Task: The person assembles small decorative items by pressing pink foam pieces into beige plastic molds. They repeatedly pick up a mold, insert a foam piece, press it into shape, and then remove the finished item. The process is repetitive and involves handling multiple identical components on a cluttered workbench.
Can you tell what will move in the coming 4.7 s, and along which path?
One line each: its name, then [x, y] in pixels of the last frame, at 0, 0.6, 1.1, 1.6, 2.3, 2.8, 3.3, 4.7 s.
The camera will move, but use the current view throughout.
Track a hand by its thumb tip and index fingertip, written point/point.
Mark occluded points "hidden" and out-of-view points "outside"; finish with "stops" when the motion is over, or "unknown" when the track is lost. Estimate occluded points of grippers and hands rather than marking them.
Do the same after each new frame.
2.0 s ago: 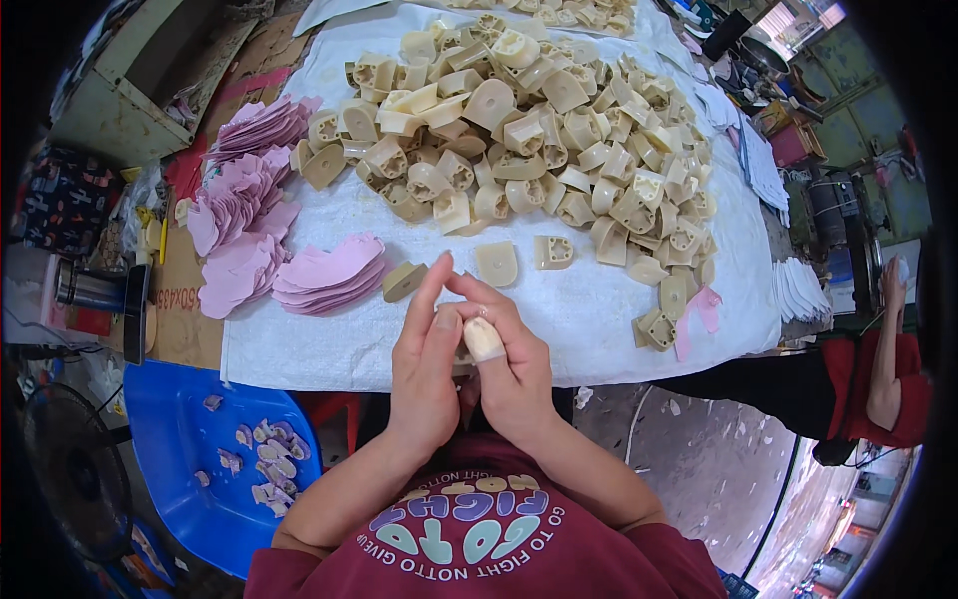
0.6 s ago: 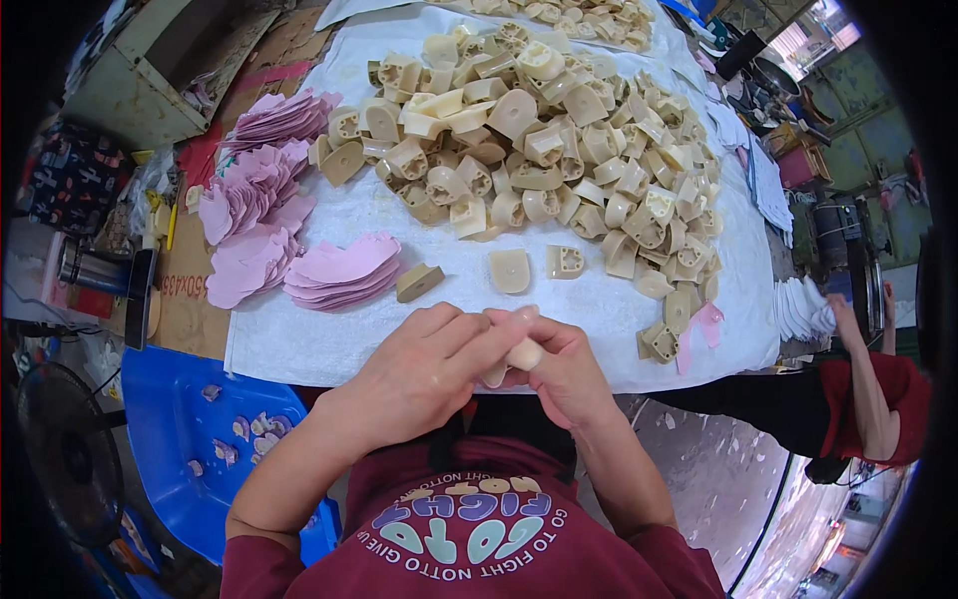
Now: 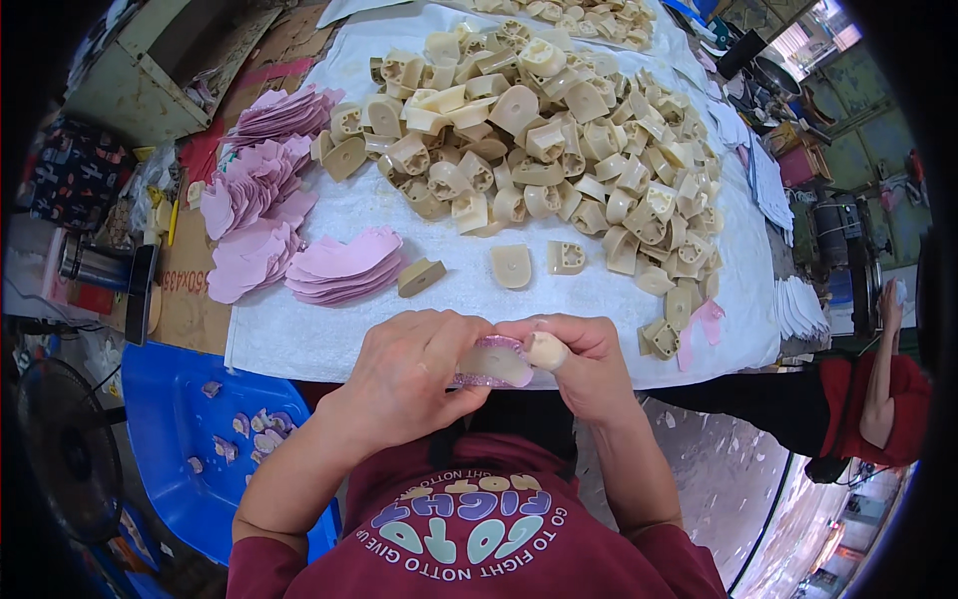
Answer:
beige plastic mold wrapped in glittery pink: [495, 362] [499, 335] [478, 313] [479, 315] [455, 361] hidden hidden hidden
pink foam piece: [346, 256] [346, 256] [346, 256] [346, 256] hidden hidden hidden [460, 196]
left hand: [475, 382]/[482, 335] [515, 349]/[480, 320] [500, 328]/[459, 309] [479, 336]/[461, 273] [427, 301]/[481, 273] [216, 315]/[223, 281] [248, 390]/[240, 382] [357, 342]/[335, 300]
right hand: [521, 344]/[502, 327] [538, 301]/[504, 290] [509, 304]/[487, 276] [511, 323]/[486, 330] [468, 349]/[446, 371] [417, 359]/[411, 385] [397, 359]/[394, 372] [480, 227]/[477, 214]

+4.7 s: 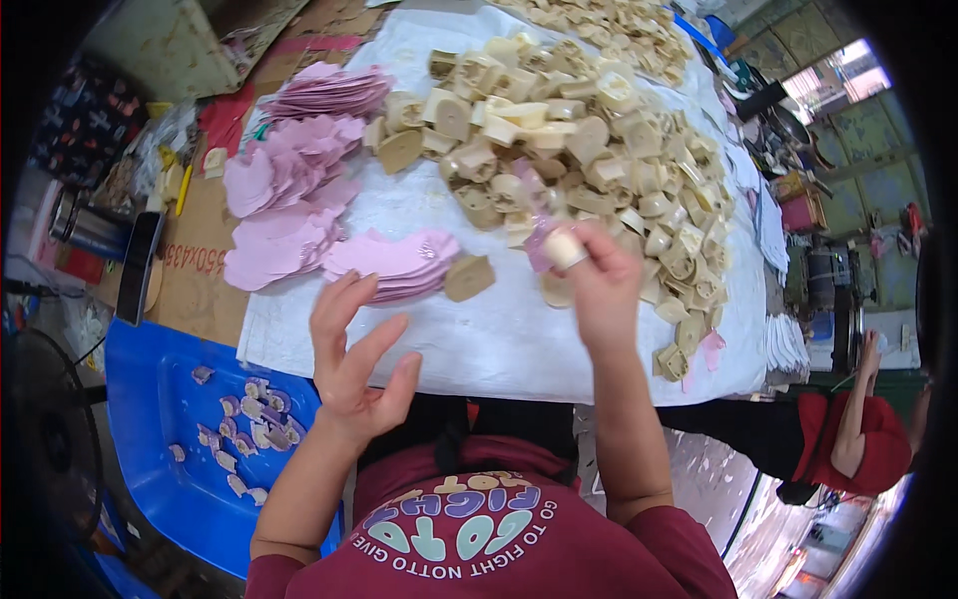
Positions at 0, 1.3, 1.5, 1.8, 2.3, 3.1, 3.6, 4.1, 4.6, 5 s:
dark olive-beige plastic mold: [469, 277] [515, 380] [520, 374] [524, 379] [615, 334] [682, 354] stops
beige plastic mold: [557, 289] [557, 289] [557, 289] [557, 289] [557, 289] [572, 288] [556, 325] [486, 394] [526, 393] [527, 377]
pink foam piece: [533, 214] [477, 320] [488, 334] [490, 336] [450, 331] [454, 335] [449, 327] [480, 331] [494, 348] [493, 344]
left hand: [411, 349]/[398, 304] [447, 307]/[469, 287] [476, 331]/[501, 304] [477, 337]/[505, 306] [415, 317]/[444, 298] [422, 322]/[452, 309] [415, 311]/[449, 298] [445, 314]/[470, 296] [472, 351]/[505, 314] [480, 339]/[513, 316]
right hand: [548, 247]/[544, 234] [520, 390]/[531, 353] [531, 382]/[546, 362] [535, 387]/[552, 367] [623, 349]/[635, 331] [577, 300]/[579, 267] [566, 330]/[560, 298] [490, 418]/[481, 373] [530, 395]/[547, 377] [526, 380]/[548, 361]

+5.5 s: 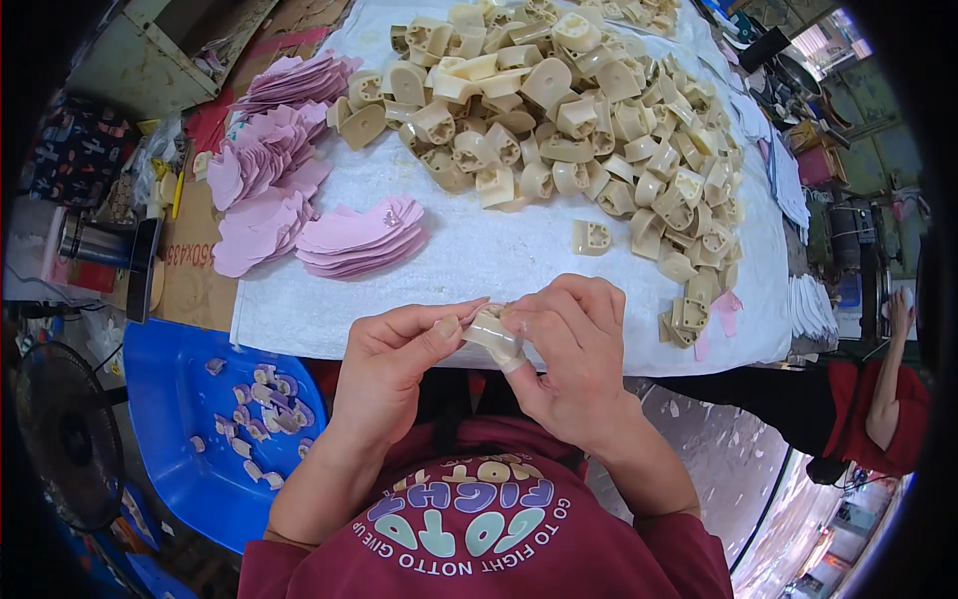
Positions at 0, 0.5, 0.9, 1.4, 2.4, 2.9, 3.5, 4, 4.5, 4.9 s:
beige plastic mold: [491, 334] [487, 348] [471, 357] [481, 335] [459, 359] [481, 354] [467, 330] [477, 344] [479, 335] [458, 321]
pink foam piece: [488, 310] [470, 352] [455, 370] [459, 343] [496, 324] [517, 350] [475, 334] [489, 351] [480, 346] [463, 338]
left hand: [455, 323]/[475, 306] [465, 337]/[468, 264] [464, 348]/[485, 270] [443, 319]/[468, 306] [449, 384]/[444, 369] [472, 379]/[478, 365] [478, 339]/[476, 327] [481, 334]/[472, 320] [473, 345]/[471, 332] [417, 293]/[473, 281]
right hand: [515, 354]/[514, 323] [515, 355]/[508, 330] [492, 365]/[491, 338] [481, 339]/[489, 325] [527, 367]/[547, 273] [531, 368]/[512, 337] [483, 342]/[492, 327] [509, 341]/[506, 314] [510, 340]/[512, 327] [488, 356]/[495, 335]

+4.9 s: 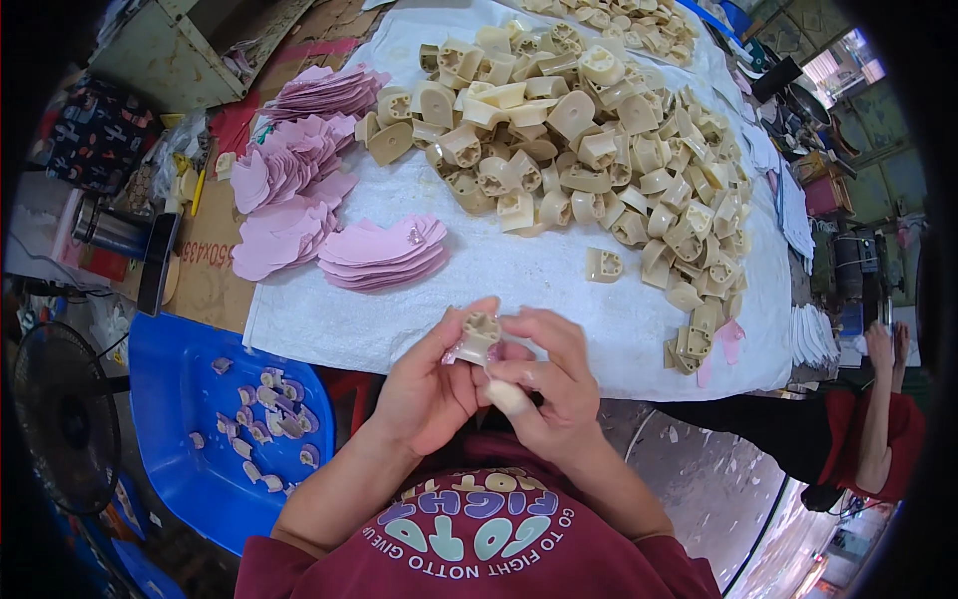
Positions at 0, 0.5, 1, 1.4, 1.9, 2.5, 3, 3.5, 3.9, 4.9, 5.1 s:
beige plastic mold: [477, 338] [477, 350] [470, 345] [485, 342] [496, 372] [498, 364] [496, 346] [530, 359] [509, 362] [504, 322] [497, 323]
pink foam piece: [479, 355] [483, 331] [479, 348] [486, 333] [476, 365] [479, 361] [482, 342] [494, 356] [504, 368] [504, 311] [494, 310]
left hand: [437, 310]/[490, 301] [455, 313]/[474, 271] [458, 298]/[485, 272] [474, 316]/[484, 274] [463, 343]/[473, 274] [473, 348]/[476, 273] [473, 346]/[467, 276] [493, 379]/[543, 313] [494, 383]/[509, 328] [518, 336]/[485, 308] [519, 335]/[484, 308]
right hand: [502, 373]/[511, 354] [485, 348]/[470, 302] [488, 354]/[475, 312] [492, 367]/[489, 312] [511, 389]/[488, 334] [524, 335]/[489, 315] [495, 362]/[491, 312] [543, 333]/[521, 321] [534, 341]/[519, 332] [537, 305]/[510, 287] [520, 320]/[500, 288]

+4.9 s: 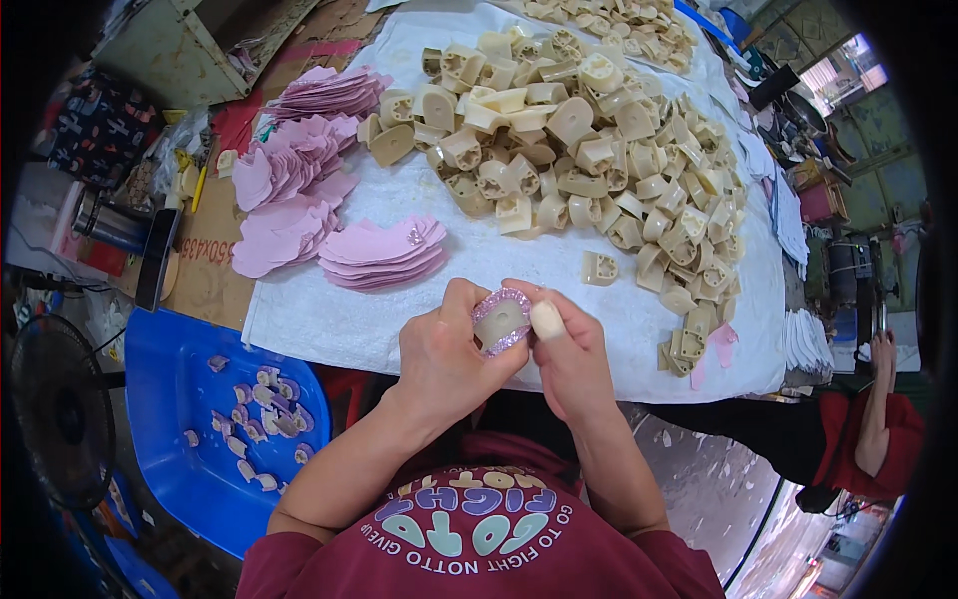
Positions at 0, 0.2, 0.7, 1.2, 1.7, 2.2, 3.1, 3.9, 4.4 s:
beige plastic mold: [501, 322] [495, 323] [492, 309] [492, 336] [501, 354] [518, 355] hidden hidden hidden
pink foam piece: [501, 311] [492, 311] [493, 297] [492, 333] [500, 354] [519, 350] hidden hidden hidden
pink foam piece: [382, 244] [382, 244] [382, 244] [382, 244] [382, 244] [382, 244] [382, 244] [411, 250] [440, 321]
left hand: [515, 336]/[483, 308] [516, 335]/[482, 308] [486, 321]/[477, 267] [497, 361]/[498, 286] [512, 387]/[519, 317] [508, 388]/[513, 331] [295, 373]/[278, 346] [386, 322]/[361, 271] [464, 323]/[475, 284]
right hand: [534, 306]/[507, 288] [518, 320]/[498, 289] [516, 340]/[496, 345] [515, 332]/[502, 363] [523, 353]/[518, 348] [533, 372]/[527, 336] [387, 248]/[391, 240] [429, 280]/[427, 260] [489, 298]/[484, 295]

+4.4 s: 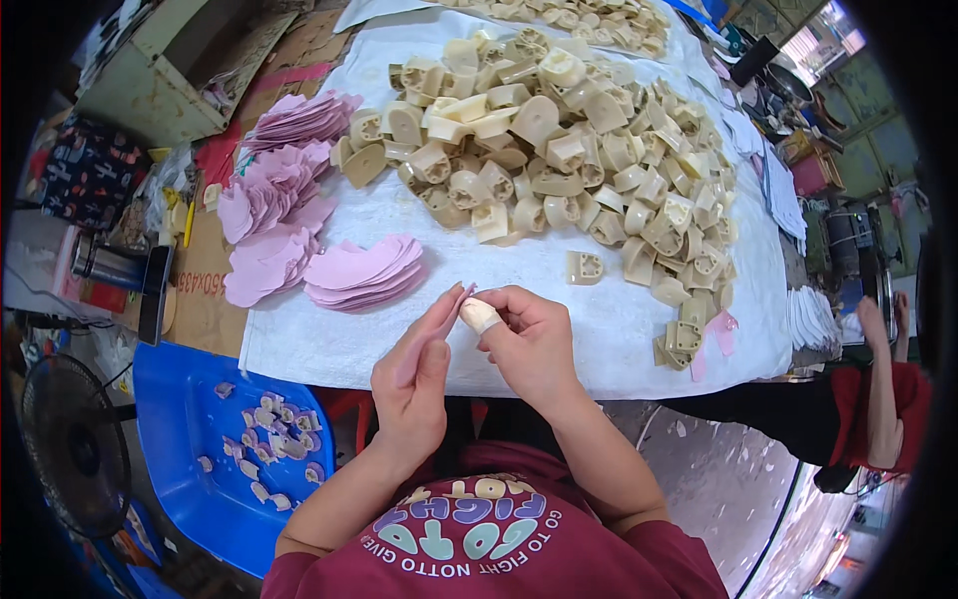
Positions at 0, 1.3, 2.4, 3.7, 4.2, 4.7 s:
beige plastic mold: [584, 268] [529, 311] [471, 367] [481, 356] [479, 373] [480, 371]
pink foam piece: [431, 335] [426, 318] [459, 333] [480, 336] [468, 385] [467, 375]
left hand: [442, 339]/[452, 298] [398, 305]/[427, 284] [421, 332]/[461, 303] [454, 345]/[474, 344] [471, 368]/[479, 313] [460, 336]/[469, 290]
right hand: [470, 310]/[466, 308] [533, 332]/[534, 288] [490, 377]/[491, 351] [501, 373]/[503, 352] [504, 381]/[502, 363] [479, 378]/[490, 360]

